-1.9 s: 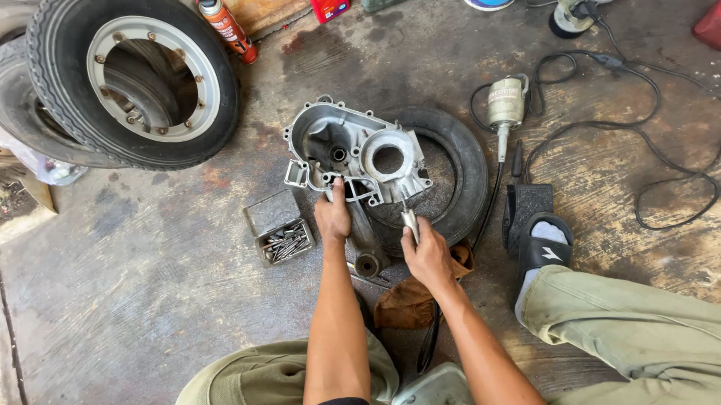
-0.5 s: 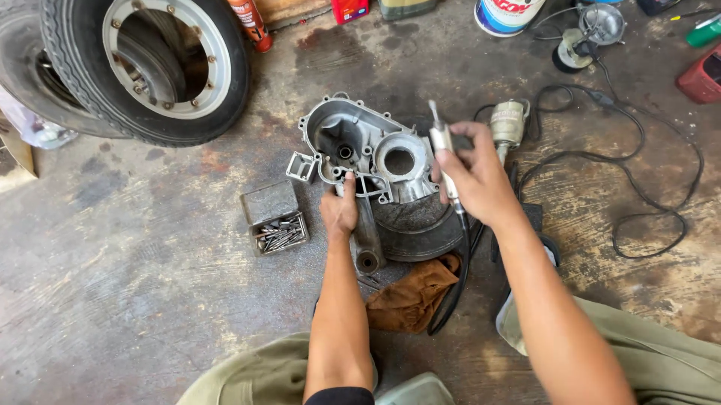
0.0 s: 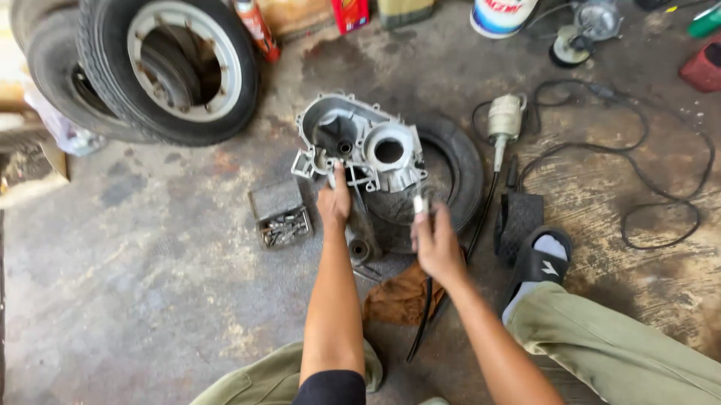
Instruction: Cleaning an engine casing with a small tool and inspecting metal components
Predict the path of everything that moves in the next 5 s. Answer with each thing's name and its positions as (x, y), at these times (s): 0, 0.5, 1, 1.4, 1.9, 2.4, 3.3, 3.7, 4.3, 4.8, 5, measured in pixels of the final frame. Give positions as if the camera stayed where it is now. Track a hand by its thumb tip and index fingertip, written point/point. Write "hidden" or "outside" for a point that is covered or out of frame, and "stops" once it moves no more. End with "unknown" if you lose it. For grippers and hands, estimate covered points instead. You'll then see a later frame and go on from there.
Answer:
silver flex-shaft grinder handpiece: (422, 216) (405, 215) stops
right hand: (420, 212)/(417, 208) (399, 218)/(406, 207) (399, 219)/(400, 211) (404, 216)/(402, 208) (397, 219)/(399, 212) (400, 218)/(402, 211) stops

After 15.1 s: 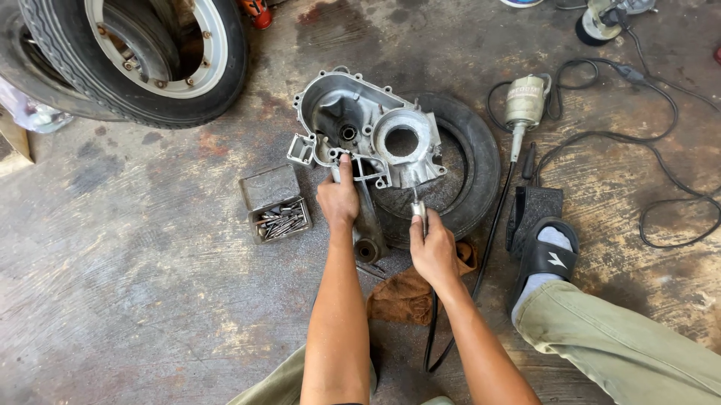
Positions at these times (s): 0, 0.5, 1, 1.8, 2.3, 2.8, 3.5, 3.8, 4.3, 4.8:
silver flex-shaft grinder handpiece: (420, 217) (420, 216) (415, 221) (419, 208) (414, 206) stops
right hand: (414, 220)/(413, 216) (413, 218)/(415, 215) (405, 224)/(408, 220) (410, 211)/(414, 208) (409, 209)/(408, 206) stops

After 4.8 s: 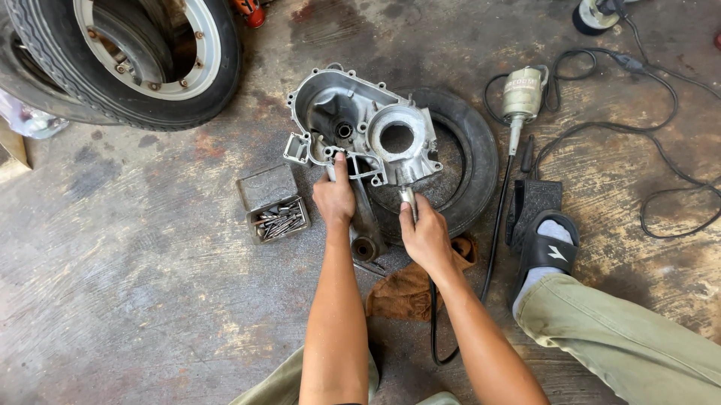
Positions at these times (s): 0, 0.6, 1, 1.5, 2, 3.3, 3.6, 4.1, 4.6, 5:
silver flex-shaft grinder handpiece: (409, 204) (416, 201) (428, 203) (425, 209) (427, 205) (431, 205) (437, 204) (424, 200) (421, 202) (437, 220)
left hand: (343, 155)/(345, 174) (345, 155)/(346, 173) (358, 152)/(351, 168) (359, 151)/(350, 167) (357, 150)/(349, 166) (356, 150)/(348, 166) (358, 151)/(349, 167) (359, 149)/(349, 167) stops
right hand: (402, 205)/(404, 199) (408, 205)/(412, 200) (419, 207)/(425, 201) (421, 211)/(422, 204) (422, 211)/(422, 204) (424, 211)/(426, 202) (420, 214)/(434, 200) (416, 205)/(425, 191) (413, 208)/(419, 191) (426, 215)/(429, 205)

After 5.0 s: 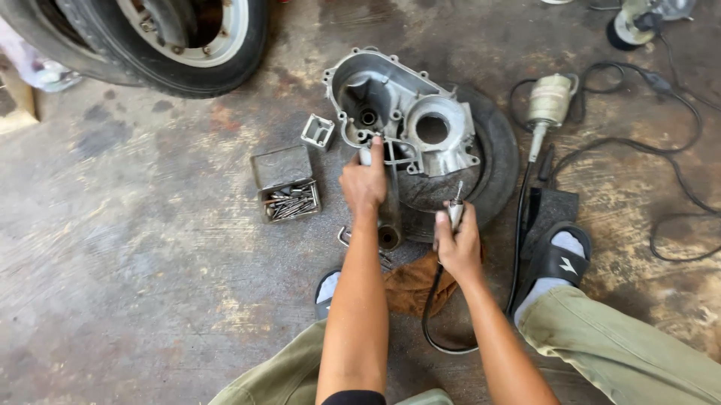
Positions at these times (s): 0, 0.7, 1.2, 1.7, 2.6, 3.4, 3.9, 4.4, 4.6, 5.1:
silver aluminium engine casing: (394, 123) (396, 124) (392, 122) (391, 122) (414, 127) (433, 144) (421, 153) stops
silver flex-shaft grinder handpiece: (451, 222) (442, 214) (438, 208) (439, 211) (485, 229) (510, 214) (432, 203) (279, 265) (285, 262) (469, 207)
left hand: (385, 140)/(369, 156) (380, 138)/(366, 153) (379, 139)/(365, 156) (378, 140)/(366, 156) (420, 149)/(385, 154) (454, 171)/(392, 158) (455, 234)/(432, 211) (296, 263)/(290, 263) (299, 264)/(297, 265) (474, 226)/(454, 210)
right hand: (440, 215)/(443, 205) (442, 214)/(437, 199) (438, 204)/(431, 207) (440, 208)/(431, 206) (495, 218)/(485, 212) (521, 199)/(510, 197) (431, 205)/(435, 198) (360, 272)/(356, 260) (346, 277)/(342, 270) (529, 190)/(528, 188)

